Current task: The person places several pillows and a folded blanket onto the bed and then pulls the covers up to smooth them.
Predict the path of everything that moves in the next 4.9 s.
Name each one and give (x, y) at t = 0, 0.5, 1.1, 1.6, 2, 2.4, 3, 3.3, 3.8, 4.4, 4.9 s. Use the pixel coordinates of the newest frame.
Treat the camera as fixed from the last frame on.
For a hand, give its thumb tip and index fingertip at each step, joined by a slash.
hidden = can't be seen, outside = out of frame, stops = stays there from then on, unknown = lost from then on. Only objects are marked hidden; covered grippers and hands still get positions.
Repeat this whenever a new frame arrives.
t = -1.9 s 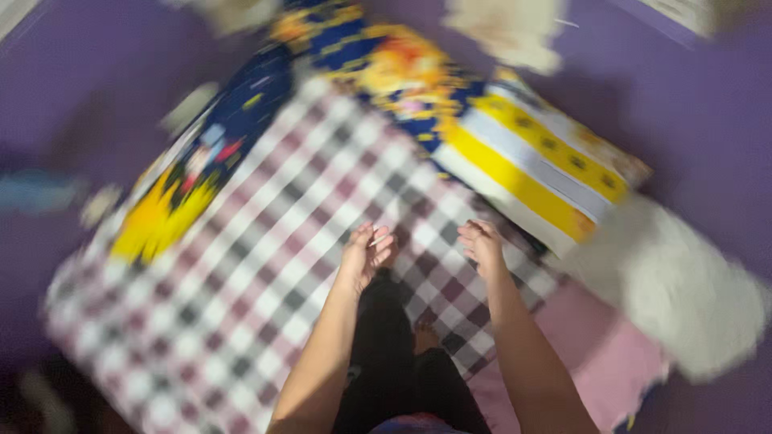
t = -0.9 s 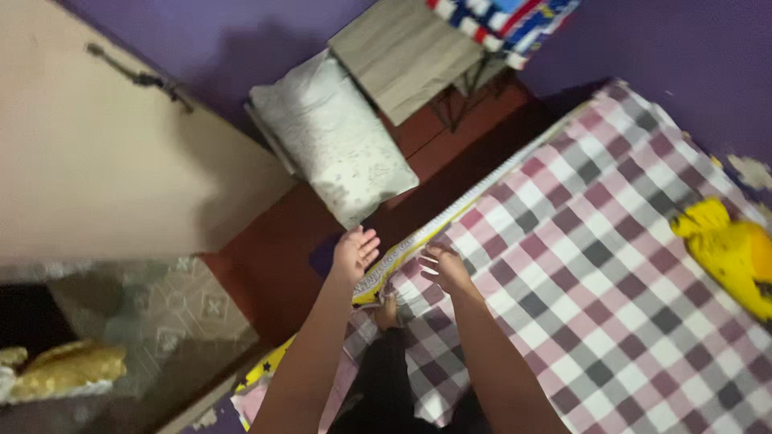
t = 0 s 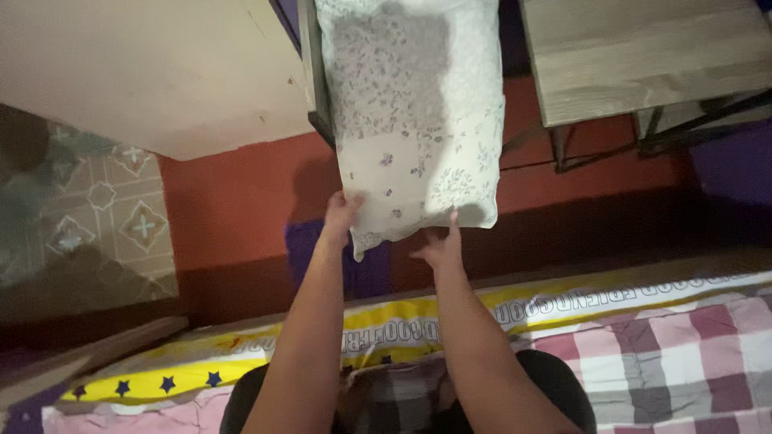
white floral pillow: (416, 121) (519, 259) hidden hidden hidden hidden hidden outside outside outside outside
left hand: (357, 195)/(341, 190) (290, 230)/(320, 228) outside/(490, 428) outside outside outside outside outside outside outside outside
right hand: (457, 213)/(445, 217) (515, 289)/(508, 263) outside outside outside outside outside outside outside outside outside

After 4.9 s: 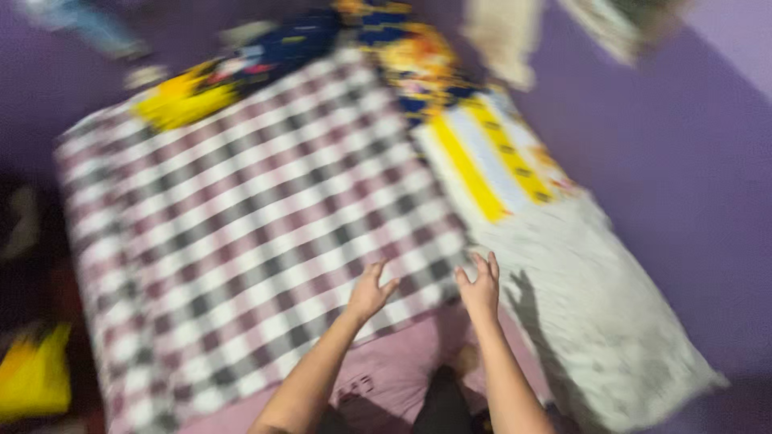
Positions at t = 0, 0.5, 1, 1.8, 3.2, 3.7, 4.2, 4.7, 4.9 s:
yellow pillow with castle print: (34, 374) (34, 374) (34, 374) (34, 374) (46, 285) (125, 224) (217, 190) (331, 123) (376, 97)
left hand: (399, 279)/(385, 254) (188, 344)/(173, 343) (128, 359)/(124, 361) (34, 341)/(39, 344) outside/(7, 384) (6, 258)/(19, 252) (111, 158)/(132, 150) (255, 43)/(271, 48) (323, 18)/(332, 25)
right hand: (457, 270)/(475, 254) (254, 273)/(260, 254) (177, 252)/(186, 248) (80, 300)/(101, 298) outside/(5, 244) (168, 172)/(183, 171) (293, 192)/(292, 198) (378, 160)/(386, 166) (407, 129)/(420, 136)

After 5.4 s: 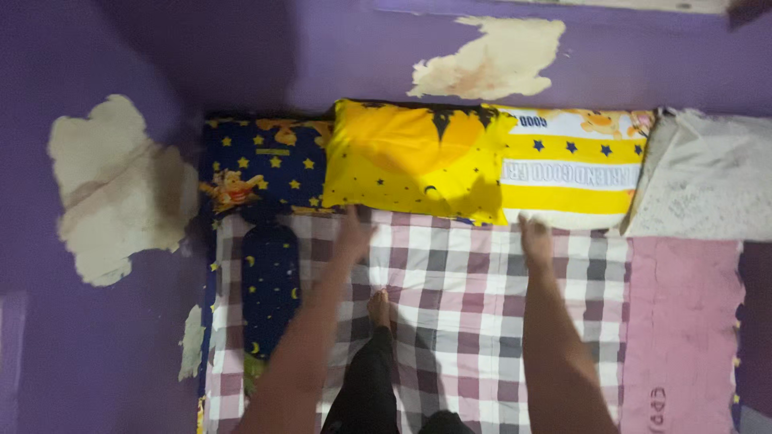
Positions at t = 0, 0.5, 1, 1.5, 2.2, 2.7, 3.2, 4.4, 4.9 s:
navy and yellow bolster: (268, 325) (268, 325) (268, 325) (291, 370) (225, 355) outside stops
left hand: (378, 227)/(347, 201) (374, 274)/(355, 259) (312, 425)/outside outside (252, 418)/(247, 418) outside outside outside outside
right hand: (520, 211)/(534, 214) (438, 251)/(441, 248) (357, 325)/(366, 319) (312, 311)/(317, 293) (235, 307)/(239, 282) (261, 376)/(262, 355) outside outside outside

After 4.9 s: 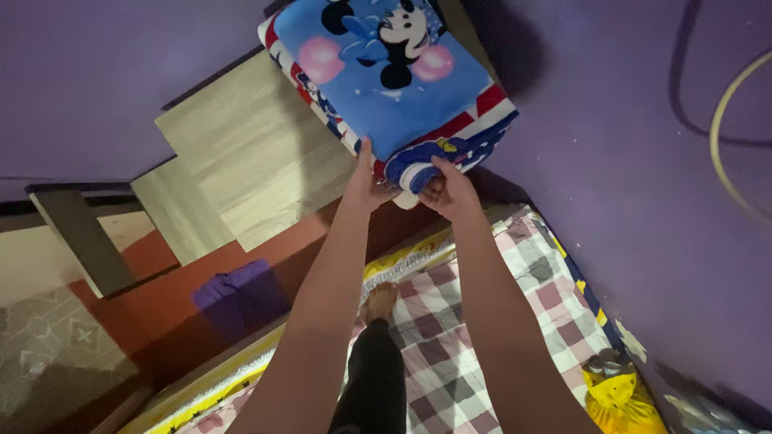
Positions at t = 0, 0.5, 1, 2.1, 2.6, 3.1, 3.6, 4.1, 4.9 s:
folded Mickey Mouse blanket bundle: (384, 78) (396, 72) (409, 124) outside outside outside outside outside outside
left hand: (364, 139)/(377, 161) (396, 147)/(380, 146) (263, 167)/(301, 138) (461, 429)/(480, 413) outside outside outside outside outside
right hand: (437, 160)/(432, 166) (436, 104)/(430, 115) (478, 174)/(484, 162) outside outside outside outside outside outside

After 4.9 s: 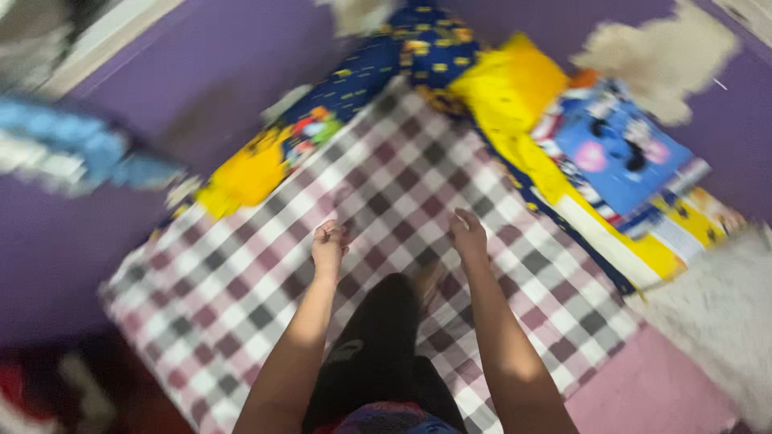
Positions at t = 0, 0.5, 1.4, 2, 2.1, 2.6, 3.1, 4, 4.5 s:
left hand: (337, 231)/(334, 222) (209, 314)/(207, 306) (76, 356)/(83, 344) (188, 284)/(195, 271) (209, 285)/(217, 273) (273, 380)/(292, 369) (221, 303)/(236, 293) (249, 207)/(252, 201) (299, 156)/(300, 152)
right hand: (449, 215)/(455, 209) (267, 263)/(276, 253) (77, 314)/(92, 298) (203, 285)/(221, 268) (214, 301)/(229, 288) outside (191, 327)/(215, 308) (247, 204)/(261, 198) (315, 145)/(327, 153)

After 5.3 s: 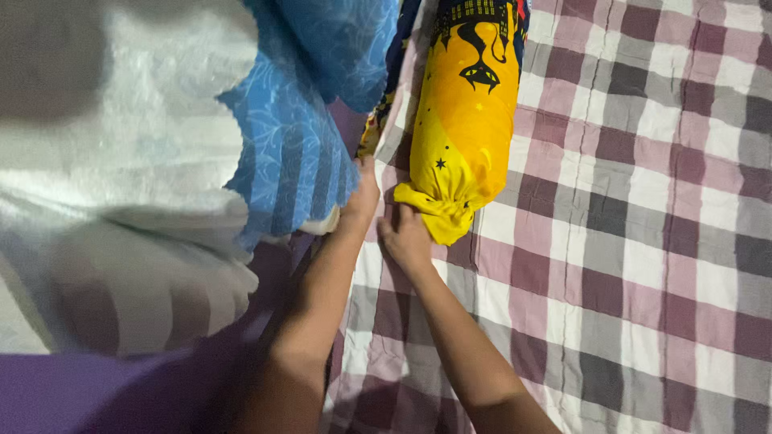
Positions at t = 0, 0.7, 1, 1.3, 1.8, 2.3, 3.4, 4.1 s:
pink and gray checkered bed cover: (591, 235) (541, 239) (530, 267) (538, 302) (571, 328) (653, 355) (768, 351) outside
left hand: (366, 169)/(364, 163) (331, 239)/(326, 213) (303, 339)/(272, 320) (268, 341)/(263, 326) (411, 429)/(420, 395) outside outside outside
right hand: (385, 219)/(399, 204) (316, 264)/(319, 229) (311, 378)/(320, 323) (302, 430)/(312, 361) outside/(450, 398) outside outside outside

